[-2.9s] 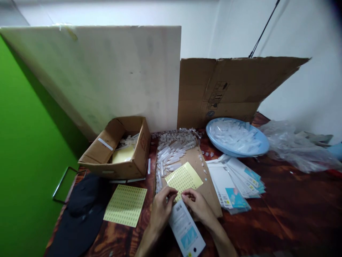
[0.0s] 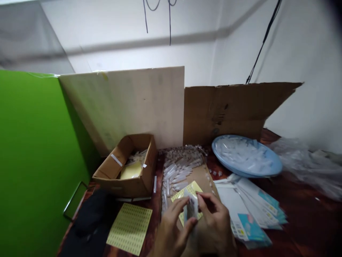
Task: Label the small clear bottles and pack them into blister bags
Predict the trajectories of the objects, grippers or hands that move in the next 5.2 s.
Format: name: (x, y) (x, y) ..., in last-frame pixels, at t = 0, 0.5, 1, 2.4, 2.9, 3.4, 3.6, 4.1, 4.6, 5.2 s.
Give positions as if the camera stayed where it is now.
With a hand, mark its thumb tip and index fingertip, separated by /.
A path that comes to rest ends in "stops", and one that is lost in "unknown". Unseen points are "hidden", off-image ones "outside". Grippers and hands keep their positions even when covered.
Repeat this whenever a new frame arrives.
blister bag with white and teal card: (191, 211) (195, 209) (195, 231) (190, 194) (189, 191) (192, 191) (194, 193) (197, 196) (199, 197) (201, 204)
left hand: (188, 215)/(188, 197) (186, 197)/(189, 195) (184, 200)/(185, 205) (182, 198)/(182, 204) (184, 206)/(183, 214) (185, 207)/(183, 215) (186, 208)/(184, 216) (188, 209)/(183, 216) (190, 211)/(184, 218) (189, 214)/(184, 221)
right hand: (198, 196)/(195, 196) (206, 198)/(205, 193) (203, 202)/(201, 205) (204, 204)/(201, 205) (205, 210)/(203, 214) (207, 209)/(208, 220) (208, 206)/(210, 219) (205, 209)/(199, 201) (216, 203)/(201, 202) (210, 217)/(204, 205)

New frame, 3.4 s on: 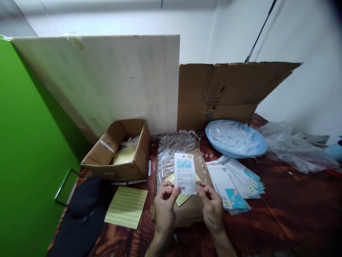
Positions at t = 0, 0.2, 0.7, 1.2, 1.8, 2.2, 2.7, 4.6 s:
blister bag with white and teal card: (185, 173) (187, 175) (190, 177) (191, 178) (193, 184) (192, 184) (185, 183) hidden
left hand: (178, 188)/(176, 195) (180, 189)/(178, 196) (181, 189)/(176, 196) (183, 191)/(177, 197) (182, 193)/(177, 199) (180, 189)/(181, 193) (183, 189)/(177, 183) (170, 184)/(172, 186)
right hand: (198, 188)/(199, 196) (200, 185)/(200, 196) (197, 188)/(192, 182) (207, 182)/(193, 182) (201, 195)/(196, 184) (200, 193)/(193, 190) (192, 192)/(194, 196) unknown

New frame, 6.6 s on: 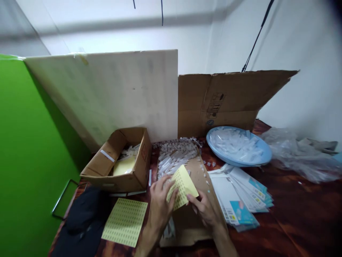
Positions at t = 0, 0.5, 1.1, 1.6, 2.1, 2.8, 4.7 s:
yellow sticker sheet: (181, 187) (182, 189) (183, 189) (189, 191) (179, 190) stops
small clear bottle: hidden hidden hidden hidden (200, 197) (193, 198) (205, 191)
left hand: (174, 189)/(176, 180) (182, 194)/(185, 194) (182, 195)/(184, 196) (183, 194)/(186, 196) (189, 195)/(190, 199) (190, 196)/(190, 198) unknown
right hand: (187, 194)/(186, 195) (186, 198)/(181, 194) (186, 199)/(181, 196) (187, 200)/(183, 193) (198, 197)/(195, 197) (190, 198)/(185, 196) (206, 184)/(202, 182)

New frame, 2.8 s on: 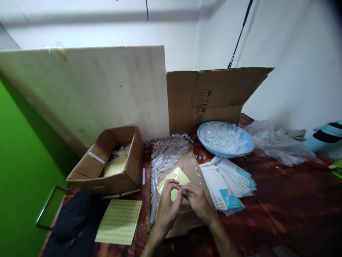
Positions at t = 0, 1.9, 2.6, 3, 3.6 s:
blister bag with white and teal card: hidden hidden (172, 215) (150, 206) (164, 211)
small clear bottle: (184, 191) (196, 184) hidden hidden hidden
thin white adhesive liner strip: hidden hidden (181, 186) (147, 175) (173, 176)
right hand: (182, 191)/(177, 190) (197, 177)/(193, 176) (178, 190)/(175, 195) (166, 170)/(165, 169) (174, 177)/(175, 175)

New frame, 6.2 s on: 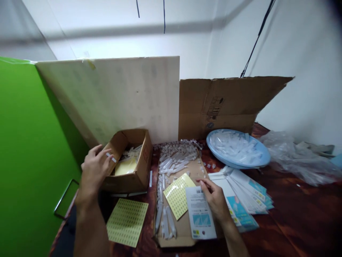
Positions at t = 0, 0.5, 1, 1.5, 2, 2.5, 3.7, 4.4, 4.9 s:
blister bag with white and teal card: (200, 212) (182, 178) (188, 216) (183, 223) (185, 220) (184, 190) (186, 176) (187, 175) (184, 179)
left hand: (112, 154)/(114, 151) (189, 199)/(188, 179) (181, 191)/(180, 187) (178, 186)/(180, 189) (181, 188)/(183, 192) (177, 186)/(178, 186) (178, 192)/(176, 198) (180, 191)/(176, 186) (183, 190)/(179, 186)
right hand: (201, 182)/(195, 180) (193, 181)/(187, 177) (196, 185)/(192, 177) (197, 189)/(190, 193) (192, 198)/(187, 198) (194, 190)/(193, 188) (201, 191)/(201, 199) (200, 192)/(201, 199) (197, 199)/(197, 204)

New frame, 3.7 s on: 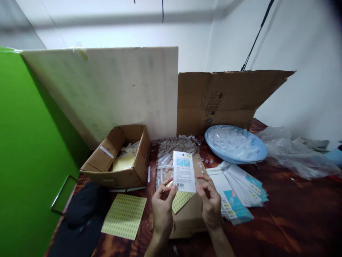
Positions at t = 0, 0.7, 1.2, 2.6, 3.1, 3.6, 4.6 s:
blister bag with white and teal card: (184, 171) (185, 170) (182, 174) (190, 189) (189, 189) hidden hidden
yellow sticker sheet: (181, 197) (181, 197) (181, 197) (181, 197) (181, 197) (181, 197) (181, 189)
left hand: (175, 187)/(173, 193) (177, 186)/(174, 181) (181, 186)/(177, 181) (184, 205)/(197, 199) (182, 199)/(181, 200) (173, 192)/(166, 206) (175, 192)/(170, 178)
right hand: (199, 186)/(198, 194) (198, 187)/(199, 194) (194, 194)/(195, 199) (198, 189)/(192, 190) (198, 188)/(194, 191) (208, 188)/(205, 193) (210, 172)/(208, 172)

